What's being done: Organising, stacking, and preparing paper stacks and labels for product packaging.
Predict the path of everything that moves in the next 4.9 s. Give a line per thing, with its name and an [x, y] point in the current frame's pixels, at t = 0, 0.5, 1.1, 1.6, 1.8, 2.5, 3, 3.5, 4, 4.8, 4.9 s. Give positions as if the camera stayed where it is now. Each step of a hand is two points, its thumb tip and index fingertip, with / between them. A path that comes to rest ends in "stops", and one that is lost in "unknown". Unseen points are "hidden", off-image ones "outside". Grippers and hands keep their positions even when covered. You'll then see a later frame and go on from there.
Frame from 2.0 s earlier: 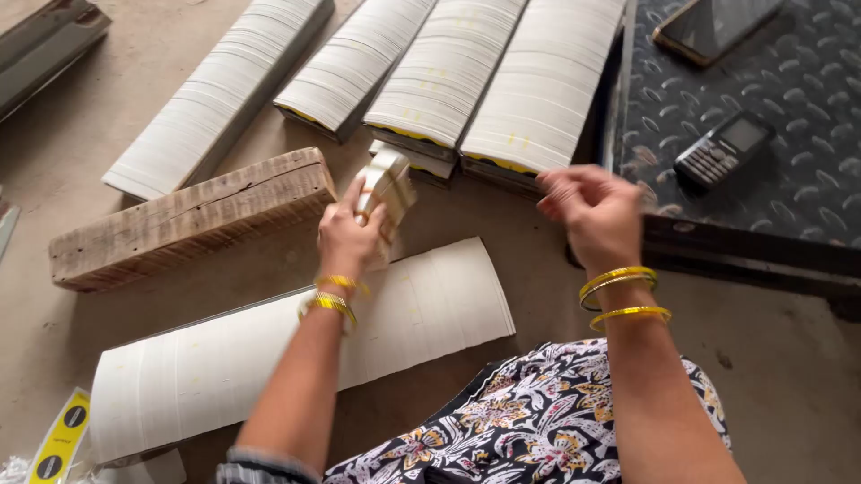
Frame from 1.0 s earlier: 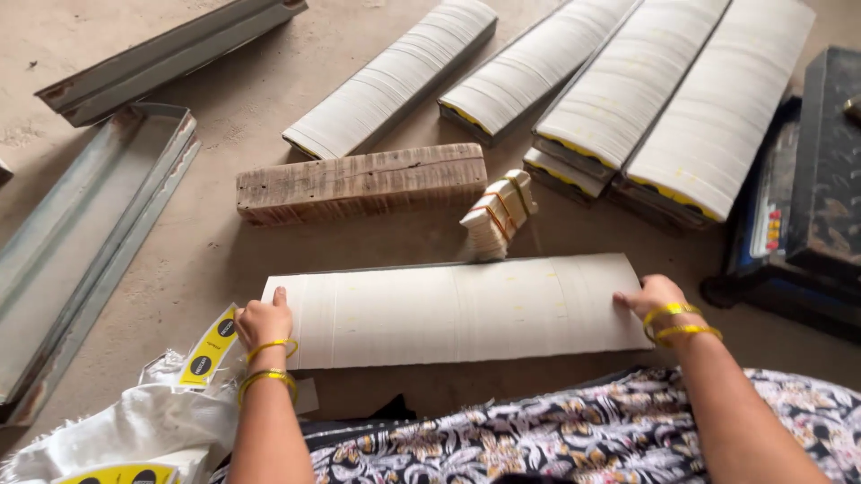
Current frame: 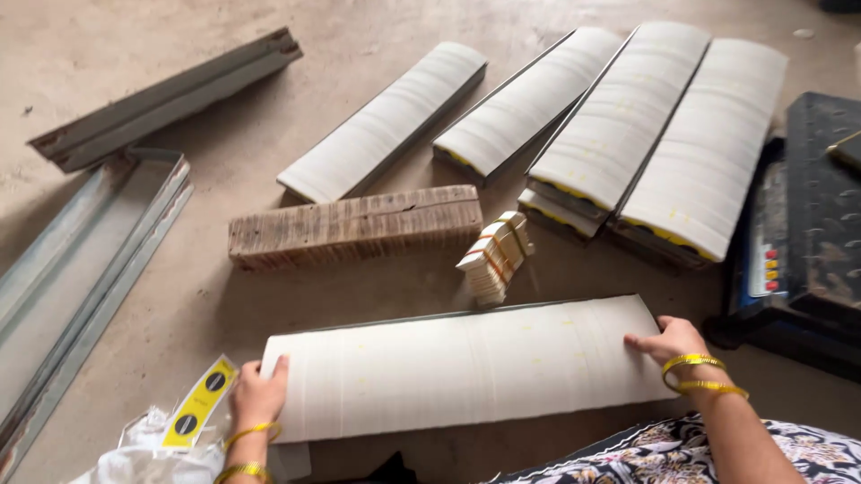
rubber-banded paper bundle: [494, 258] [494, 258] [494, 258] [494, 258] [494, 258] [510, 232] [232, 218] [193, 283] [179, 319] stops
wide metal tray filled with white paper blanks: [464, 367] [472, 367] [511, 364] [497, 344] [497, 344] [497, 344] [497, 344] [497, 344] [486, 374] [458, 353] [462, 353]
wooden block: [355, 226] [355, 226] [366, 228] [338, 237] [275, 274] [176, 360] stops
left hand: [285, 358]/[262, 366] [499, 377]/[487, 331] [406, 249]/[395, 186] [384, 256]/[395, 191] [325, 287]/[332, 221] [531, 266]/[513, 210] [259, 264]/[237, 249] [236, 301]/[178, 257] [499, 458]/[537, 428] [494, 405]/[511, 367] [492, 406]/[510, 368]
right hand: [629, 338]/[655, 322] [615, 324]/[655, 306] [613, 321]/[656, 304] [609, 317]/[652, 300] [609, 314]/[652, 297] [616, 311]/[656, 298] [610, 309]/[650, 290] [619, 317]/[660, 299] [640, 361]/[676, 372] [616, 314]/[641, 279] [628, 315]/[655, 279]

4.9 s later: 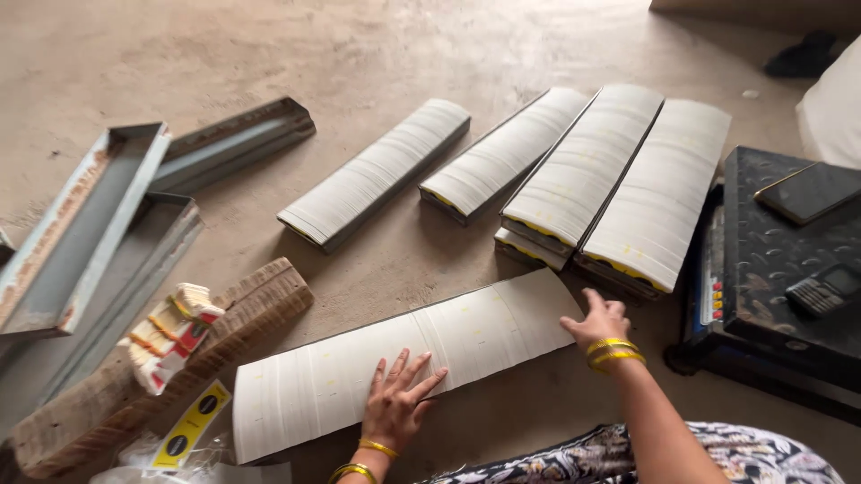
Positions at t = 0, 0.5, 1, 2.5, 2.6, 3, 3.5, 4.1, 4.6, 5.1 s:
wide metal tray filled with white paper blanks: [410, 360] [394, 345] [394, 345] [394, 345] [394, 345] [394, 345] [393, 361] [479, 298] stops
metal tray filled with white paper blanks: [503, 152] [503, 152] [503, 152] [503, 152] [503, 152] [503, 152] [503, 152] [503, 152] [471, 135] [484, 132]
left hand: [430, 404]/[445, 368] [426, 437]/[431, 406] [471, 450]/[478, 416] [466, 441]/[463, 431] [461, 441]/[462, 431] [454, 419]/[452, 414] [330, 415]/[325, 402] [392, 195]/[391, 196] [397, 160]/[393, 170] [420, 171]/[408, 175]

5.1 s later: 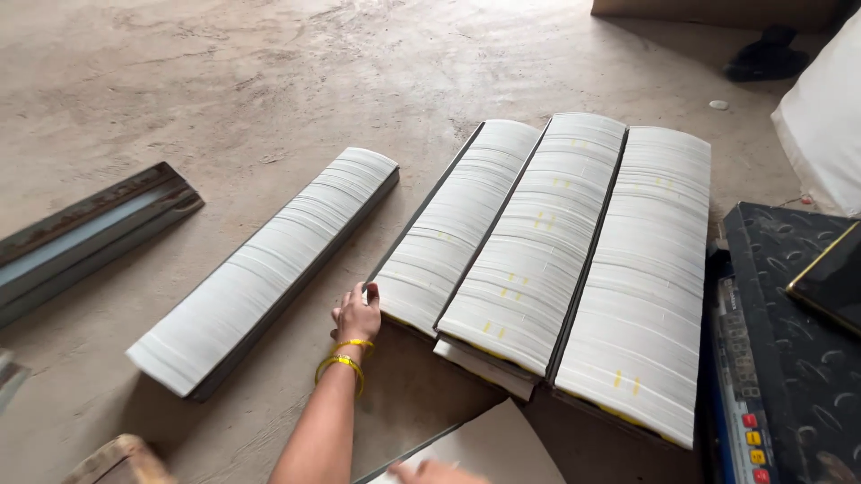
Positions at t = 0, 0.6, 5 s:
wide metal tray filled with white paper blanks: [478, 453] outside [443, 219]
metal tray filled with white paper blanks: [455, 226] [468, 250] hidden
left hand: [374, 284]/[360, 283] outside [363, 304]/[357, 312]
right hand: [427, 480]/[407, 462] [490, 448]/[537, 416] [411, 409]/[423, 386]

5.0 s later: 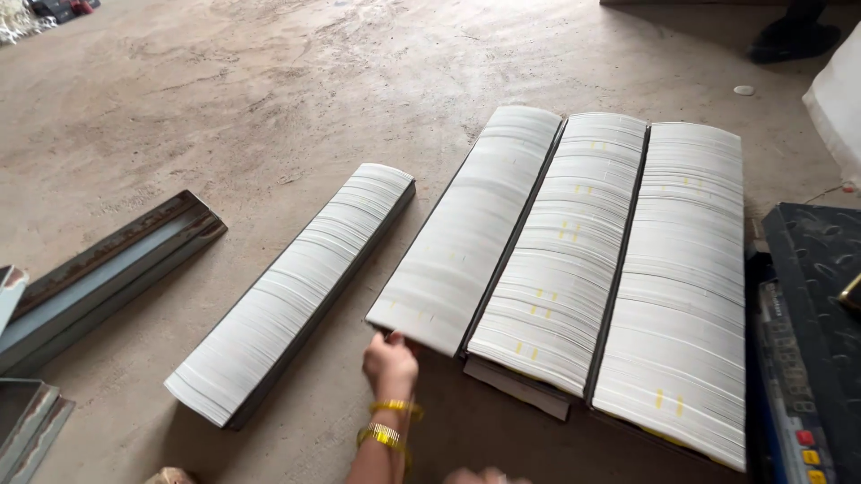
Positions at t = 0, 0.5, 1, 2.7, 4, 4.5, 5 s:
left hand: [398, 337]/[392, 345] [379, 400]/[384, 385] unknown
right hand: [457, 450]/[468, 424] outside outside outside outside outside outside

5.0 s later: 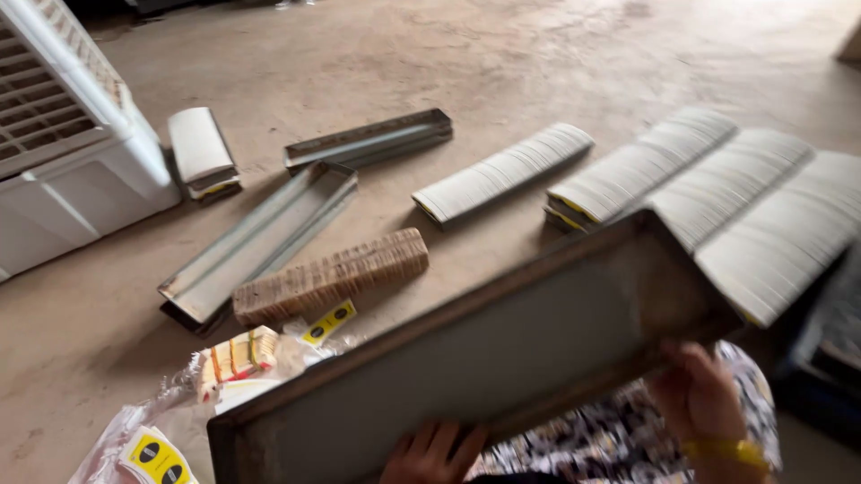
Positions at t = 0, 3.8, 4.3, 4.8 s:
wooden block: [331, 277] [369, 277] [387, 277] [509, 292]
right hand: [688, 354]/[674, 353] [399, 272]/[376, 232] [418, 288]/[414, 240] [528, 321]/[540, 270]

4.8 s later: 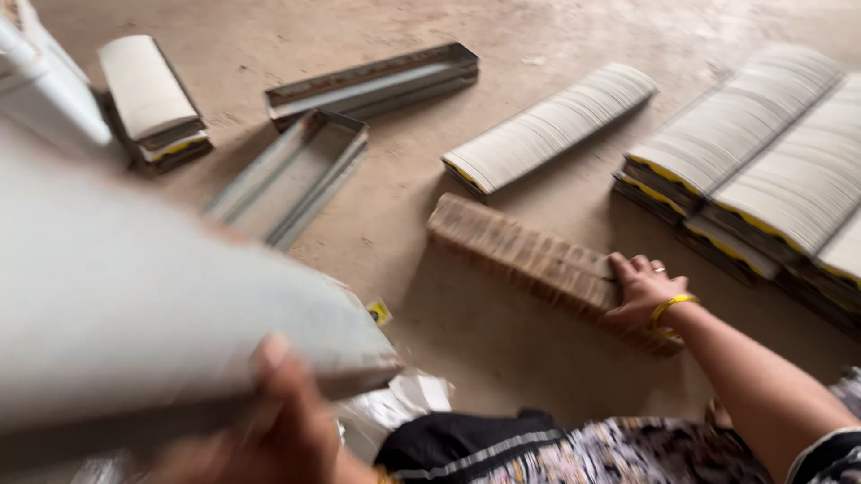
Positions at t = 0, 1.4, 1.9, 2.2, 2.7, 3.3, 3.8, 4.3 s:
wooden block: [554, 273] [649, 275] [630, 269] stops
stack of yellow printed paper labels: hidden [298, 442] [298, 442] [292, 430] [292, 433] [295, 438] [307, 402] [428, 446]
right hand: [606, 325]/[614, 254] [715, 343]/[755, 288] [687, 285]/[703, 259] [575, 382]/[570, 332] [398, 478]/[377, 433] outside/[327, 446] [350, 474]/[339, 410] [474, 364]/[475, 373]

